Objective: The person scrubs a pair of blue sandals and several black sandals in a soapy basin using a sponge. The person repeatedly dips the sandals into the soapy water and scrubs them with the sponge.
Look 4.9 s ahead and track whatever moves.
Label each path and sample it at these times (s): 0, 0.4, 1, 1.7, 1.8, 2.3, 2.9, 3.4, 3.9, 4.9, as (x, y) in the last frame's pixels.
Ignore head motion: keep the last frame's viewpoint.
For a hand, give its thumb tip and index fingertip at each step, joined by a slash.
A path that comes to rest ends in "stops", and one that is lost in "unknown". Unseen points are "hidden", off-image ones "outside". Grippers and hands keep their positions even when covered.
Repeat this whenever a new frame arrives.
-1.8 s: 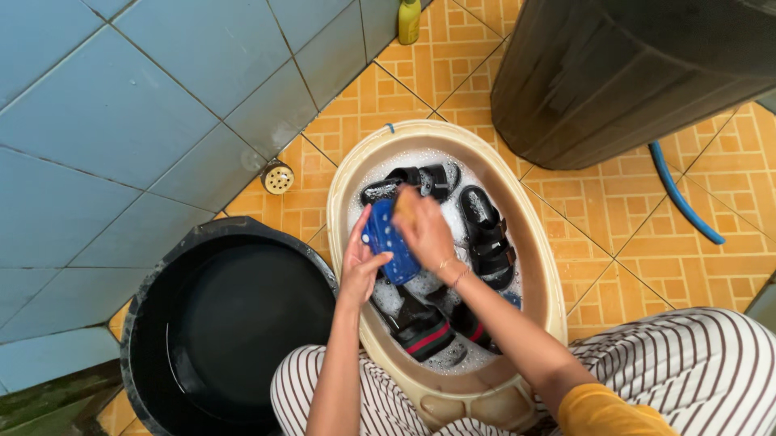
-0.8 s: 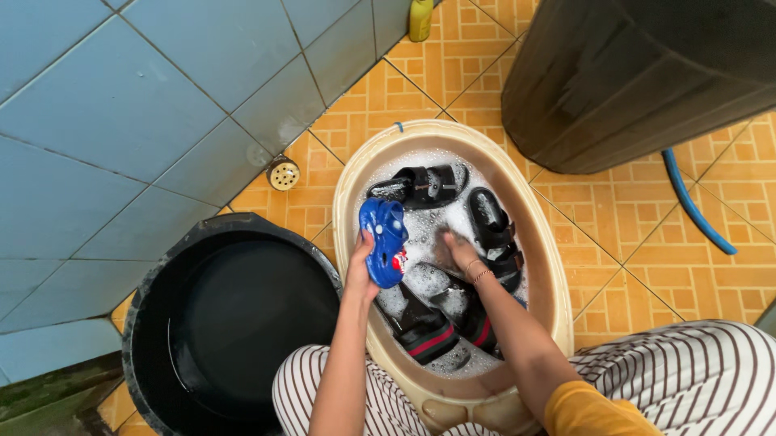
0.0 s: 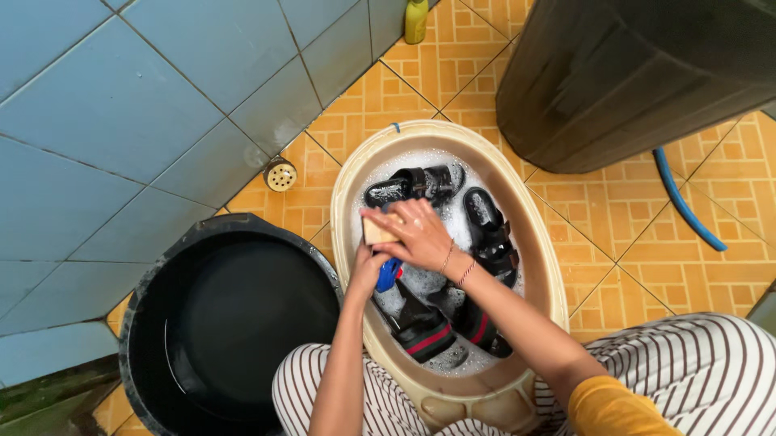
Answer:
small blue clog sandal: (387, 266) (387, 267) (394, 247) (387, 242) (384, 239) (387, 239) (390, 243) (384, 256) (383, 261) (380, 252)
tan wooden scrub brush: (381, 229) (378, 236) (414, 205) (402, 221) (403, 229) (400, 217) (443, 243) (375, 216) (378, 212) (434, 238)
left hand: (396, 245)/(376, 203) (394, 246)/(383, 205) (392, 254)/(391, 212) (401, 255)/(384, 212) (402, 253)/(385, 213) (405, 255)/(381, 207) (361, 241)/(386, 207) (349, 226)/(371, 215) (353, 222)/(369, 218) (345, 229)/(371, 224)
right hand: (381, 239)/(376, 207) (382, 256)/(372, 220) (409, 226)/(396, 190) (401, 236)/(385, 204) (399, 246)/(384, 213) (400, 234)/(386, 205) (432, 223)/(429, 233) (365, 229)/(360, 194) (372, 223)/(371, 194) (429, 239)/(442, 235)

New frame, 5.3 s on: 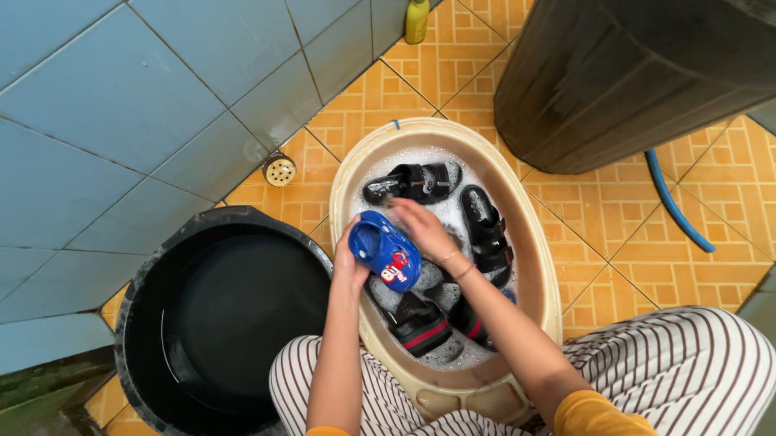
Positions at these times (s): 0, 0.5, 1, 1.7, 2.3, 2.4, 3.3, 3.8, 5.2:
small blue clog sandal: (384, 251) (368, 238) (374, 237) (357, 230) (364, 226) (370, 227) (374, 221) (375, 210) (381, 207)
tan wooden scrub brush: (401, 218) (378, 207) (391, 209) (385, 218) (432, 240) (436, 249) (401, 195) (421, 207) (436, 203)
left hand: (355, 216)/(367, 215) (351, 222)/(355, 215) (360, 223)/(362, 216) (328, 223)/(330, 214) (308, 232)/(338, 214) (314, 232)/(346, 216) (350, 223)/(350, 213) (345, 223)/(344, 210) (376, 239)/(357, 202)
right hand: (399, 213)/(391, 205) (372, 214)/(379, 194) (387, 218)/(391, 196) (381, 229)/(391, 197) (424, 238)/(430, 242) (431, 242)/(435, 243) (391, 210)/(403, 181) (403, 210)/(413, 189) (415, 205)/(421, 223)

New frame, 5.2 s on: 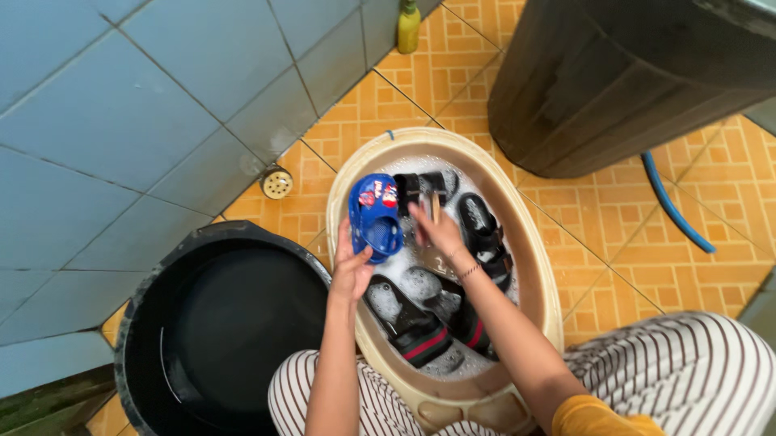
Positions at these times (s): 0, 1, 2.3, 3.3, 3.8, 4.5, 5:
small blue clog sandal: (376, 217) (362, 227) (384, 235) (373, 225) (373, 226) (369, 231) (361, 234)
tan wooden scrub brush: (432, 210) (380, 212) (398, 186) (407, 193) (425, 215) (378, 204) (396, 225)
left hand: (372, 249)/(353, 212) (366, 249)/(349, 219) (384, 257)/(368, 221) (374, 250)/(357, 224) (361, 241)/(353, 217) (367, 240)/(352, 223) (361, 244)/(330, 220)
right hand: (411, 212)/(418, 230) (384, 232)/(368, 205) (390, 202)/(378, 183) (413, 197)/(412, 180) (425, 216)/(425, 210) (381, 221)/(379, 187) (395, 245)/(397, 208)

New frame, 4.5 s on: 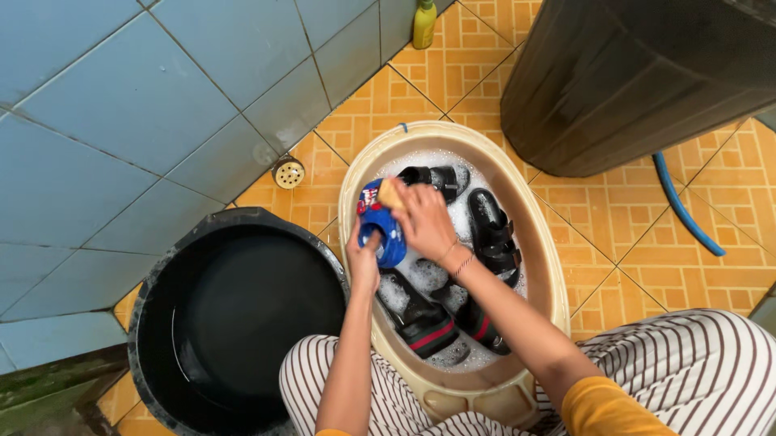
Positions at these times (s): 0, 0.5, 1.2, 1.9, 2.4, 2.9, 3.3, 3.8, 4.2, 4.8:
tan wooden scrub brush: (392, 196) (409, 217) (399, 211) (427, 238) (400, 195) (441, 242) (393, 236) (383, 226) (391, 230) (393, 232)
left hand: (377, 233)/(362, 215) (371, 236)/(342, 212) (376, 243)/(355, 217) (339, 218)/(375, 210) (354, 216)/(390, 216) (334, 220)/(381, 218) (343, 217)/(380, 208) (346, 220)/(368, 205) (349, 222)/(366, 206) (353, 222)/(376, 207)
right hand: (394, 213)/(393, 180) (407, 237)/(410, 200) (403, 228)/(398, 196) (427, 232)/(421, 233) (387, 207)/(397, 180) (437, 241)/(446, 235) (393, 250)/(388, 233) (377, 231)/(382, 221) (383, 240)/(390, 232) (382, 237)/(393, 229)

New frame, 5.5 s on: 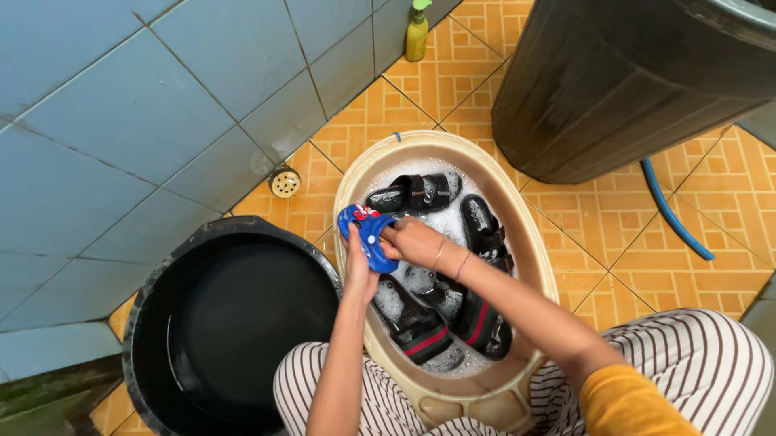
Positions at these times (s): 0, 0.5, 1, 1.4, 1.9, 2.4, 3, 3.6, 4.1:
tan wooden scrub brush: (388, 241) (383, 237) (388, 234) (391, 228) (397, 234) (407, 234) (411, 231) (429, 234) (413, 223)
left hand: (346, 228)/(365, 218) (351, 224)/(377, 232) (353, 214)/(377, 222) (342, 210)/(359, 208) (359, 221)/(373, 220) (354, 212)/(361, 206) (358, 208)/(367, 203) (337, 219)/(377, 218) (335, 228)/(376, 221)
right hand: (381, 249)/(383, 237) (401, 238)/(371, 237) (402, 239)/(372, 234) (393, 241)/(375, 221) (407, 234)/(377, 236) (406, 252)/(385, 231) (411, 250)/(389, 225) (432, 232)/(437, 251) (421, 234)/(418, 219)

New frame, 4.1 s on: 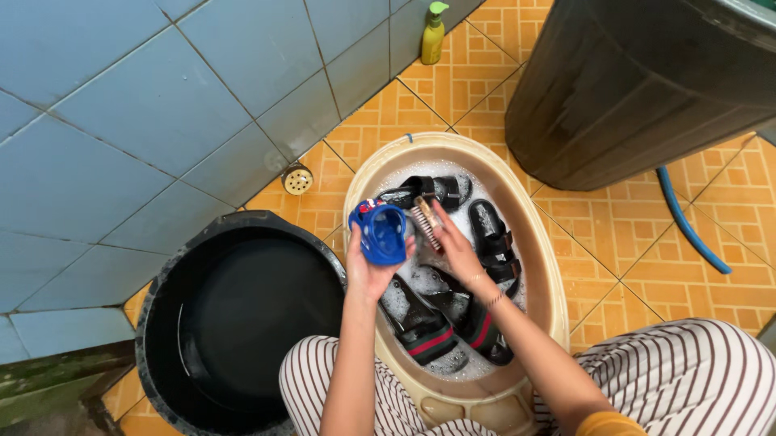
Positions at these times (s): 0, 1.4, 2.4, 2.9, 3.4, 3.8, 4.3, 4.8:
small blue clog sandal: (380, 231) (386, 234) (388, 226) (400, 227) (395, 218) stops
tan wooden scrub brush: (427, 223) hidden (467, 249) stops
left hand: (350, 225)/(390, 219) (360, 234)/(394, 220) (369, 239)/(393, 226) (377, 238)/(396, 223) stops
right hand: (434, 234)/(432, 220) (431, 255)/(431, 250) (367, 265)/(386, 240) (375, 261)/(388, 240) (380, 255)/(398, 241) (376, 257)/(382, 223) (374, 245)/(398, 239) (379, 242)/(408, 246)

